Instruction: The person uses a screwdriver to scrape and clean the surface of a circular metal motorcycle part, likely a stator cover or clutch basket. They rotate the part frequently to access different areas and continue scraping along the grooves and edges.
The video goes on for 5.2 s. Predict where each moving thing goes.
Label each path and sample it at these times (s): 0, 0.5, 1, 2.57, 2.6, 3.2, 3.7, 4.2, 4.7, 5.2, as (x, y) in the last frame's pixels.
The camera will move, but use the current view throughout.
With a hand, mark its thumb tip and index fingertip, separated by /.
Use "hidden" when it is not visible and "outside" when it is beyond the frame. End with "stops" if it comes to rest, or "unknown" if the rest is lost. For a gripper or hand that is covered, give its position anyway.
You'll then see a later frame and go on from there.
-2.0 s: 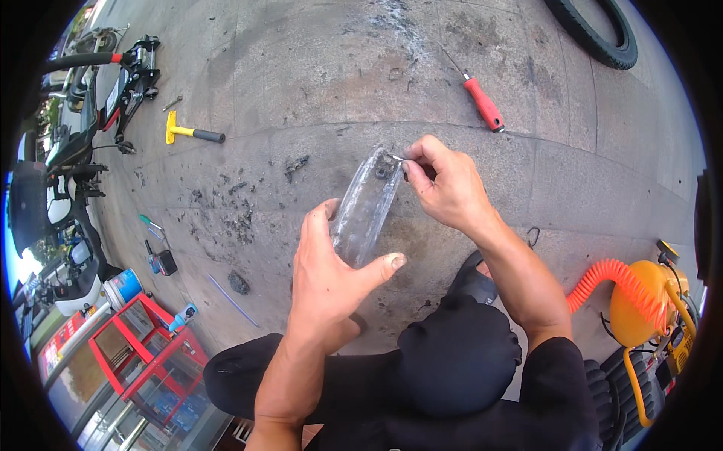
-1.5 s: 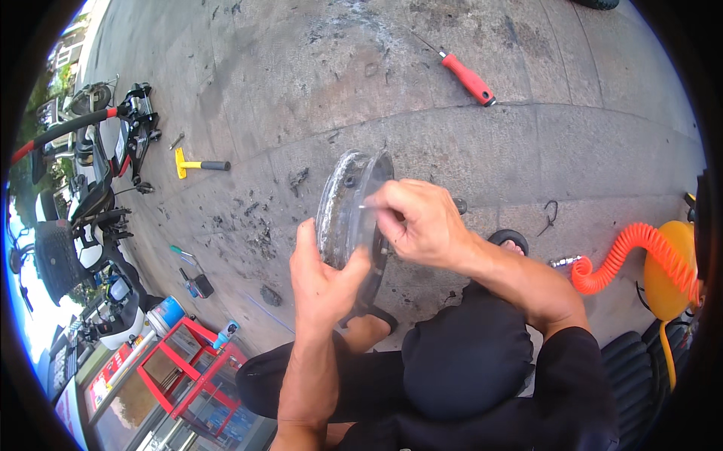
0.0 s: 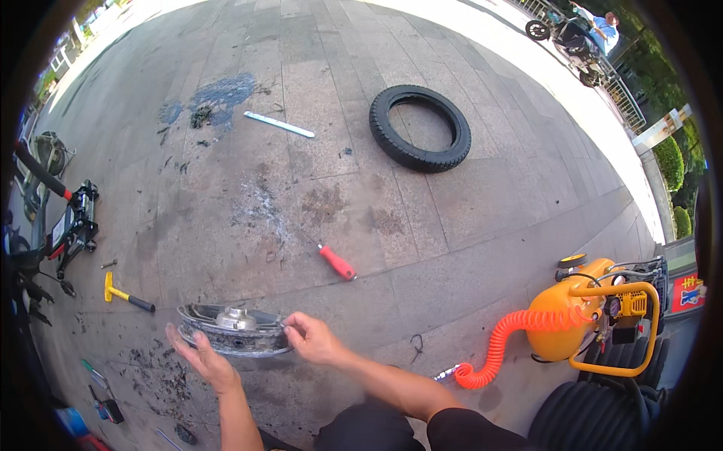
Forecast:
silver metal wheel rim: (235, 330) (218, 319) (257, 335) (258, 340) (257, 338) (254, 327) (246, 311) (244, 328) (242, 324) (241, 319)
black-handled screwdriver: (290, 311) (283, 308) (275, 304) (329, 309) (329, 310) (318, 330) (263, 295) (269, 308) (320, 293) (265, 287)
left hand: (189, 342)/(165, 330) (211, 338)/(218, 328) (232, 313)/(240, 302) (235, 307)/(245, 297) (236, 307)/(246, 297) (228, 292)/(237, 289) (224, 316)/(236, 312) (224, 324)/(228, 326) (223, 325)/(228, 329) (225, 318)/(229, 322)
right hand: (279, 332)/(279, 329) (268, 348)/(266, 347) (262, 310)/(260, 303) (271, 339)/(272, 337) (270, 329)/(270, 326) (270, 357)/(260, 352) (262, 300)/(256, 289) (256, 299)/(250, 292) stops

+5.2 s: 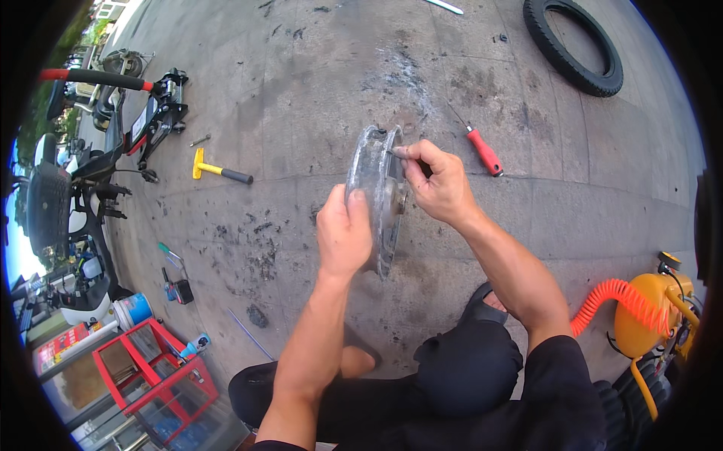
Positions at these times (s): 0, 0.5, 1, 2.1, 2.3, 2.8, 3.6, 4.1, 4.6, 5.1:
silver metal wheel rim: (377, 197) (380, 198) (380, 194) (387, 182) (381, 178) (380, 175) (368, 196) (371, 204) (371, 203) (390, 196)
black-handled screwdriver: (418, 162) (484, 186) (415, 161) (496, 120) (488, 152) (419, 171) (389, 165) (369, 154) (365, 179) (497, 176)
left hand: (358, 194)/(361, 199) (360, 182)/(361, 193) (360, 168)/(365, 173) (374, 161)/(378, 164) (369, 148)/(374, 154) (367, 140)/(373, 149) (337, 182)/(347, 181) (337, 160)/(351, 159) (341, 160)/(352, 157) (374, 152)/(380, 157)
right hand: (403, 172)/(397, 164) (406, 180)/(399, 171) (403, 161)/(397, 153) (413, 159)/(407, 157) (409, 172)/(396, 167) (404, 161)/(397, 154) (373, 162)/(370, 157) (370, 154)/(370, 151) (381, 175)/(380, 167) (412, 177)/(411, 168)

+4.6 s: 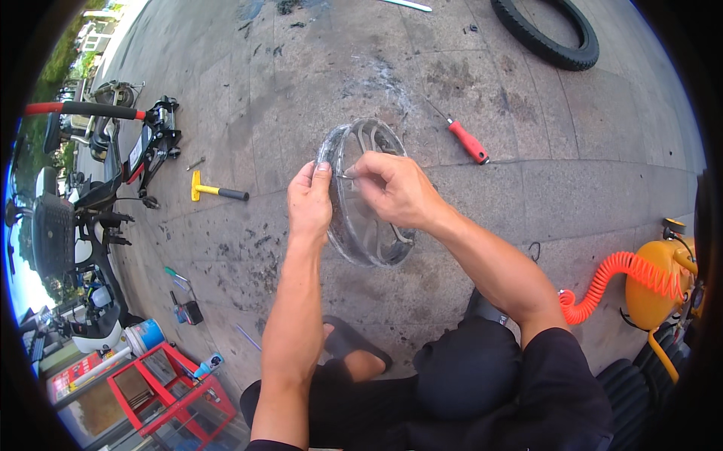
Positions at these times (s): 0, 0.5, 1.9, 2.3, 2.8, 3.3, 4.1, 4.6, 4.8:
silver metal wheel rim: (359, 201) (377, 192) (396, 181) (394, 184) (393, 177) (391, 172) stops
black-handled screwdriver: (348, 177) (476, 156) (421, 137) (438, 173) (506, 167) (437, 150) (430, 139) (435, 155) (435, 164)
left hand: (325, 163)/(337, 159) (356, 151)/(363, 155) (372, 160)/(378, 159) (376, 162)/(380, 160) (380, 140)/(382, 138) (379, 180)/(381, 192) stops
right hand: (363, 171)/(361, 164) (392, 169)/(390, 160) (414, 149)/(409, 140) (423, 160)/(421, 152) (426, 161)/(421, 154) (423, 157)/(419, 149) (413, 153)/(411, 146) (414, 160)/(412, 155) (418, 160)/(415, 155)

